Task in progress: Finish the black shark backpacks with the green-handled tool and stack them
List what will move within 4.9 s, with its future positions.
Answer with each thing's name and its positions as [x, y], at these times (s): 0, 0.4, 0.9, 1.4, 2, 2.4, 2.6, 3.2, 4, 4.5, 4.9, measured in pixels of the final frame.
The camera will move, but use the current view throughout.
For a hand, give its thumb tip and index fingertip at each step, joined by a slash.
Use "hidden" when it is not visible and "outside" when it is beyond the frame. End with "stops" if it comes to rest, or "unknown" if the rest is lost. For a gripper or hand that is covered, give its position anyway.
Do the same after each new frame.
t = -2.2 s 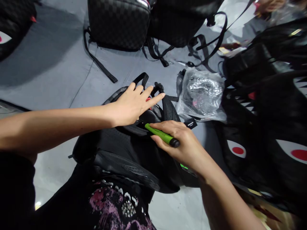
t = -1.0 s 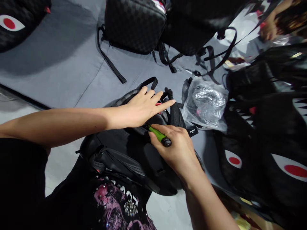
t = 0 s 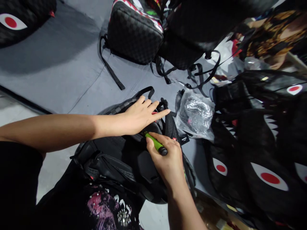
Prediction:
green-handled tool: [155, 143] [154, 141] [148, 140] [144, 141] [134, 137] [139, 137] [136, 135] [136, 134] [137, 134] [140, 135] [137, 133]
black shark backpack with green strap logo: [134, 153] [137, 154] [140, 158] [144, 159] [145, 158] [145, 157] [143, 157] [142, 155] [141, 153] stops
left hand: [146, 120]/[168, 110] [136, 123]/[167, 102] [126, 121]/[157, 102] [121, 118]/[155, 95] [122, 115]/[152, 96] [123, 116]/[150, 96] [122, 116]/[149, 97] stops
right hand: [147, 137]/[145, 133] [147, 136]/[142, 131] [142, 137]/[137, 132] [139, 141]/[135, 133] [128, 135]/[126, 127] [131, 133]/[129, 126] [129, 133]/[126, 125] [130, 132]/[128, 125] stops

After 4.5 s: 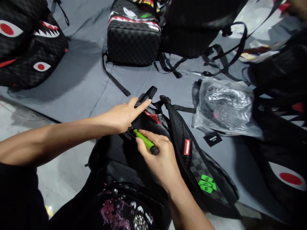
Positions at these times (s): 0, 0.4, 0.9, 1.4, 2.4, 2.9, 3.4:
green-handled tool: [145, 141] [142, 139] [153, 141] [230, 141] [189, 170] [163, 132] [147, 136]
black shark backpack with green strap logo: [153, 160] [151, 158] [145, 157] [147, 158] [151, 181] [140, 166] [141, 161]
small black tag card: [213, 139] [213, 139] [213, 139] [216, 140] [163, 149] [146, 127] hidden
left hand: [128, 122]/[150, 100] [127, 122]/[150, 100] [128, 120]/[147, 100] [129, 119]/[146, 100] [157, 153]/[159, 148] [121, 137]/[118, 111] [122, 135]/[118, 111]
right hand: [136, 137]/[134, 130] [135, 137]/[132, 130] [149, 140]/[144, 133] [218, 138]/[228, 140] [182, 156]/[173, 152] [161, 132]/[149, 128] [150, 134]/[146, 137]

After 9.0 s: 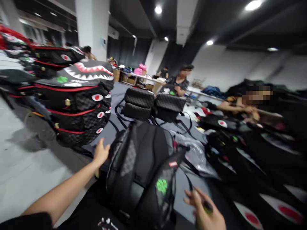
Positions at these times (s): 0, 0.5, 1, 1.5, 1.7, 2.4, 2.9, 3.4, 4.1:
green-handled tool: hidden [154, 167] [169, 185] [172, 177] [172, 177] [196, 188] [188, 179] [186, 174] [187, 174]
black shark backpack with green strap logo: [144, 172] [142, 163] [146, 162] [145, 164] [146, 162] [147, 157] [146, 155] stops
left hand: [114, 142]/[112, 135] [130, 213]/[144, 202] [176, 169]/[172, 164] [174, 169]/[168, 165] [172, 158]/[165, 150] [169, 170]/[168, 164] [169, 170]/[166, 164] [167, 167]/[167, 165] [167, 168]/[167, 165]

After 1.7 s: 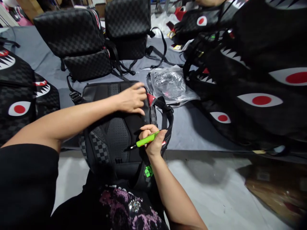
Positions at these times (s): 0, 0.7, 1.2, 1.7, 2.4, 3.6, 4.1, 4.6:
green-handled tool: [147, 139] [176, 135] [165, 129] [162, 125] [163, 123] hidden hidden [123, 154]
black shark backpack with green strap logo: [120, 133] [117, 128] [116, 127] [115, 124] [115, 124] [117, 132] [106, 169] [115, 158]
left hand: [145, 112]/[137, 105] [145, 127]/[143, 121] [145, 127]/[141, 122] [143, 125]/[142, 122] [143, 125]/[143, 122] [133, 124]/[135, 114] [112, 149]/[113, 141] [108, 124]/[109, 98]
right hand: [166, 130]/[142, 130] [162, 125]/[166, 127] [154, 121]/[154, 124] [151, 119]/[152, 123] [152, 117]/[153, 123] unknown

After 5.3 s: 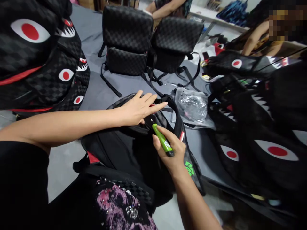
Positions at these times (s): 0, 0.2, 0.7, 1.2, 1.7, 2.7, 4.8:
green-handled tool: [163, 139] [162, 132] [158, 127] [154, 127] [153, 127] [156, 128] hidden
black shark backpack with green strap logo: [139, 153] [138, 150] [137, 142] [134, 140] [134, 141] [134, 140] [123, 137]
left hand: [144, 120]/[167, 103] [145, 119]/[166, 101] [146, 113]/[165, 98] [148, 111]/[163, 98] [146, 111]/[163, 98] [146, 111]/[163, 99] [128, 118]/[147, 88]
right hand: [154, 138]/[155, 129] [155, 130]/[150, 124] [151, 127]/[146, 122] [147, 126]/[143, 121] [147, 126]/[142, 121] [149, 126]/[146, 121] unknown

